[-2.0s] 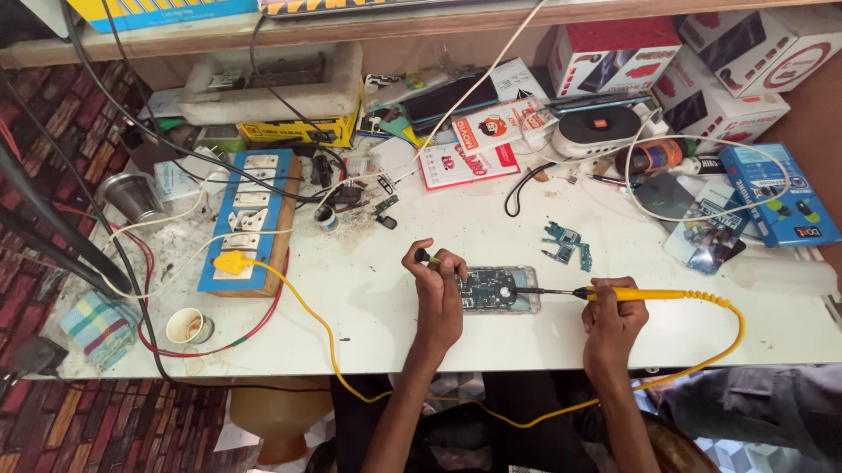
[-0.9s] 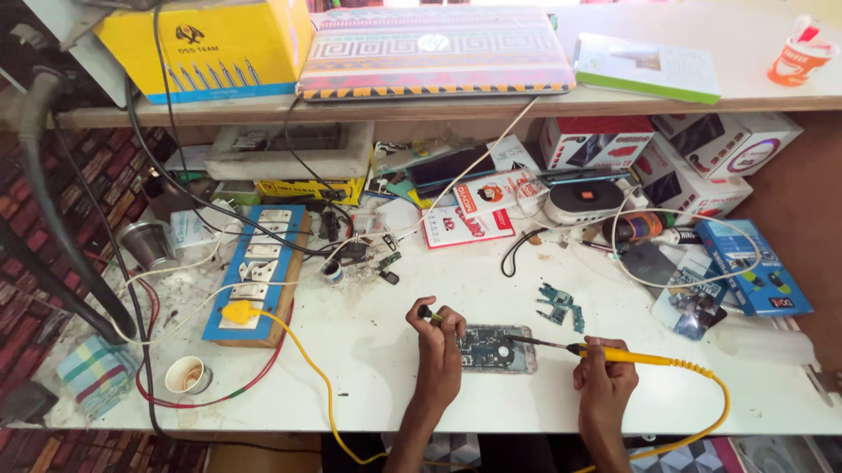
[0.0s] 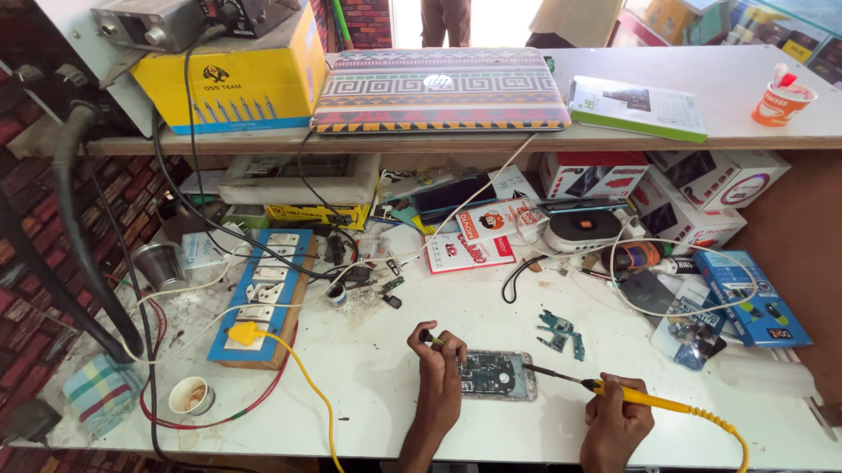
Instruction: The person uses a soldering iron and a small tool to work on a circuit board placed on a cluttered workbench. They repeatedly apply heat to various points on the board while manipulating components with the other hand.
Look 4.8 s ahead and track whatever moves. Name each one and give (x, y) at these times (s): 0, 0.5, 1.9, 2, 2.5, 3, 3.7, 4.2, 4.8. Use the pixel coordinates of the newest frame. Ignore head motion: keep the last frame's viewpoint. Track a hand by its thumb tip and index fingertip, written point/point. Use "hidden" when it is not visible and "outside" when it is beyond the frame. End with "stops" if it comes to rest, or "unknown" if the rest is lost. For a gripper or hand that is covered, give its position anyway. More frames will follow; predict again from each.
yellow soldering iron: (622, 393) (617, 381) (656, 402) (657, 403) (654, 397) (663, 400) (648, 404) stops
small green and black screwdriver: (437, 343) (436, 349) (511, 309) (511, 311) (406, 325) (387, 401) (415, 338) (414, 347) (429, 331)
opened phone with exposed circuit board: (493, 376) (493, 376) (506, 386) (505, 388) (458, 395) (450, 401) (498, 374) stops
left hand: (449, 339)/(442, 328) (450, 346)/(441, 334) (521, 310)/(519, 308) (521, 314)/(520, 308) (416, 330)/(413, 315) (395, 383)/(393, 380) (422, 331)/(424, 326) (425, 340)/(426, 337) (425, 320)/(431, 317)
right hand: (613, 379)/(603, 380) (606, 362)/(597, 368) (662, 389)/(646, 387) (661, 388)/(645, 386) (657, 383)/(645, 381) (664, 386)/(654, 387) (644, 387)/(635, 394) (632, 387)/(627, 394) (637, 387)/(632, 393)

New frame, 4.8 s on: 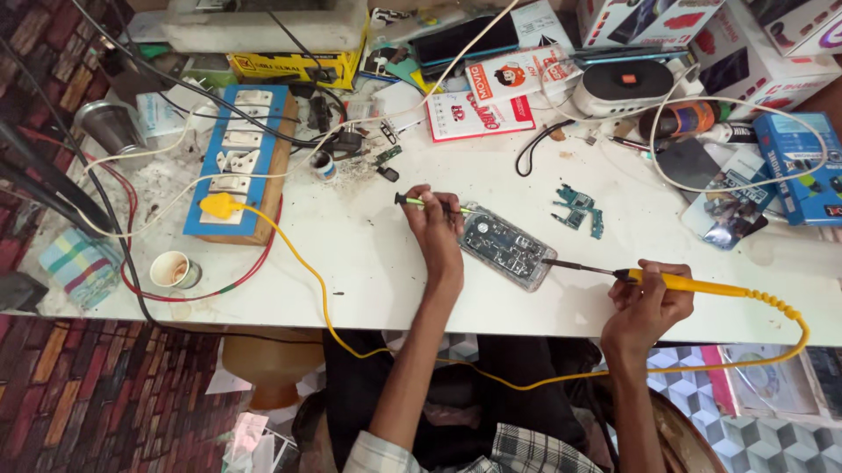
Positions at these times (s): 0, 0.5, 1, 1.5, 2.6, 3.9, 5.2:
yellow soldering iron: (660, 279) (657, 279) (646, 277) (644, 274) (652, 264) (650, 256) (603, 274)
small green and black screwdriver: (429, 204) (415, 231) (423, 252) (431, 227) (422, 219) (431, 195) (420, 208)
opened phone with exposed circuit board: (505, 247) (499, 248) (501, 254) (488, 255) stops
left hand: (425, 191)/(432, 189) (412, 216)/(422, 213) (424, 239)/(433, 237) (440, 223)/(448, 214) (435, 214)/(443, 213) (441, 193)/(449, 196) (426, 200)/(435, 197)
right hand: (654, 263)/(647, 269) (657, 268)/(651, 274) (645, 265)/(638, 271) (639, 262)/(632, 267) (652, 258)/(641, 248) (641, 238)/(636, 239) (587, 262)/(583, 268)

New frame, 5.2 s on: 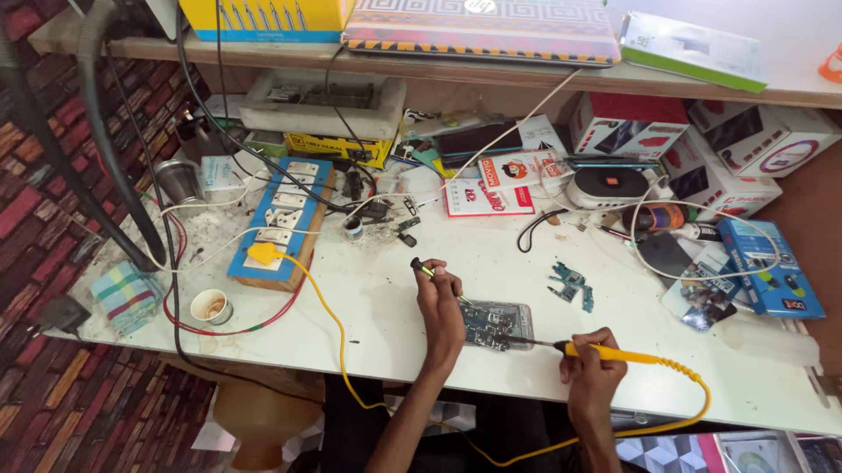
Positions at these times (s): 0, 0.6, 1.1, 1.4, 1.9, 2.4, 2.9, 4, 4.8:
yellow soldering iron: (596, 351) (597, 353) (598, 357) (601, 357) (611, 357) (606, 355) (616, 341) (609, 342) (613, 355)
small green and black screwdriver: (433, 276) (443, 267) (436, 270) (440, 270) (448, 271) (447, 276) (450, 279) (448, 276) (446, 291)
left hand: (439, 269)/(446, 267) (452, 264)/(460, 266) (442, 262)/(450, 263) (449, 264)/(456, 266) (456, 267)/(463, 268) (456, 273)/(462, 275) (461, 274)/(467, 277) (458, 272)/(470, 274) (457, 290)/(463, 282)
right hand: (581, 338)/(577, 343) (582, 334)/(582, 345) (581, 339)/(586, 352) (586, 340)/(587, 349) (602, 338)/(599, 347) (600, 340)/(594, 345) (613, 326)/(602, 322) (605, 326)/(594, 327) (607, 341)/(601, 352)

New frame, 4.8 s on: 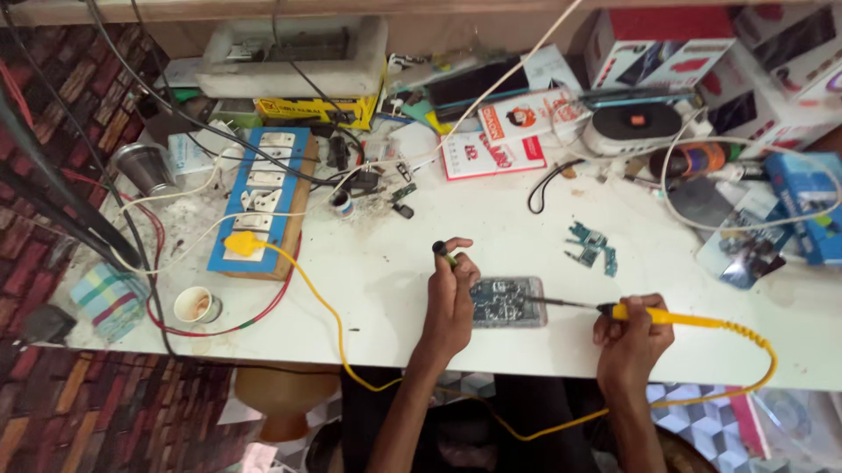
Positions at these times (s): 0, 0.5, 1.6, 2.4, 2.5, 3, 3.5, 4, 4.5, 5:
yellow soldering iron: (641, 314) (635, 315) (635, 304) (647, 316) (646, 316) (648, 314) (647, 300) (654, 301) (648, 301) (646, 299)
small green and black screwdriver: (451, 260) (445, 260) (451, 261) (455, 262) (455, 262) (458, 262) (448, 252) (458, 259) (485, 238) (497, 259)
left hand: (463, 259)/(471, 248) (458, 258)/(466, 252) (461, 255)/(473, 255) (463, 259)/(477, 255) (464, 260)/(480, 258) (463, 260)/(482, 257) (459, 247)/(471, 240) (471, 255)/(485, 247) (498, 246)/(483, 242) (513, 301)/(488, 256)
right hand: (633, 299)/(627, 311) (625, 297)/(623, 308) (629, 287)/(618, 300) (643, 297)/(636, 311) (639, 298)/(633, 313) (644, 296)/(636, 312) (644, 295)/(634, 284) (648, 288)/(642, 287) (642, 289)/(635, 287) (641, 287)/(633, 287)

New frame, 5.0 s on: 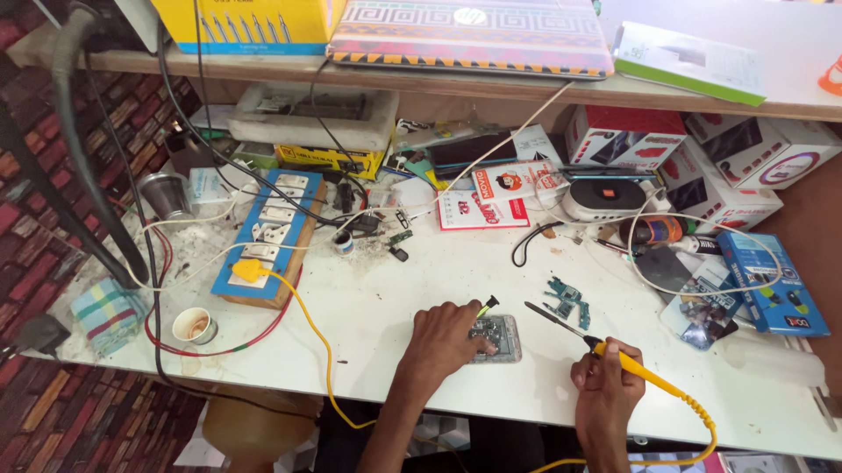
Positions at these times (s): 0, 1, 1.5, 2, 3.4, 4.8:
yellow soldering iron: (620, 359) (625, 355) (606, 363) (598, 369) (602, 371) (612, 370)
small green and black screwdriver: (483, 310) (444, 293) (433, 292) (426, 301) (436, 304) (438, 299)
left hand: (495, 352)/(475, 306) (453, 294)/(462, 291) (445, 291)/(452, 283) (440, 294)/(442, 284) (448, 303)/(450, 293) (451, 299)/(454, 288)
right hand: (614, 346)/(607, 346) (620, 346)/(612, 336) (598, 346)/(589, 357) (595, 351)/(582, 361) (595, 350)/(585, 366) (606, 351)/(598, 364)

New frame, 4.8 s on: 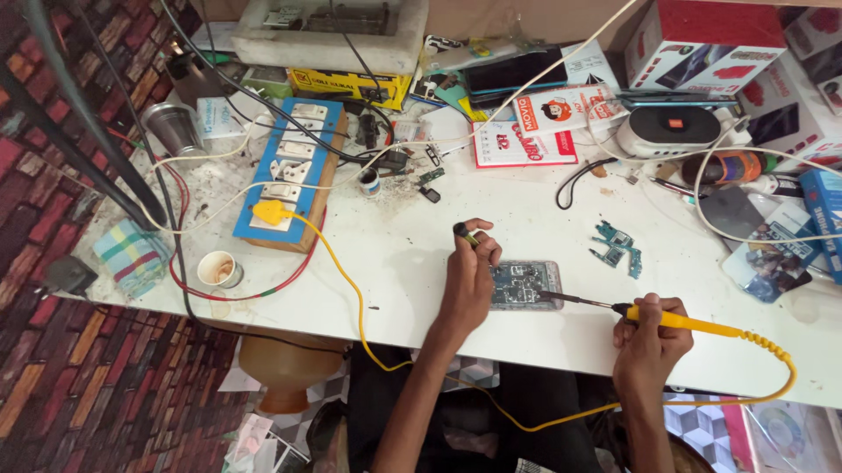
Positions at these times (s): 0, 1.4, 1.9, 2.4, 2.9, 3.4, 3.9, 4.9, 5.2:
yellow soldering iron: (657, 315) (687, 312) (652, 315) (650, 315) (653, 313) (651, 311) (653, 312) (646, 310) (645, 307)
right hand: (653, 296)/(641, 309) (679, 305)/(682, 290) (645, 294)/(627, 310) (643, 292)/(625, 305) (647, 292)/(627, 305) (646, 291)/(628, 304) (647, 293)/(631, 306) (637, 291)/(621, 301) (635, 291)/(620, 301)

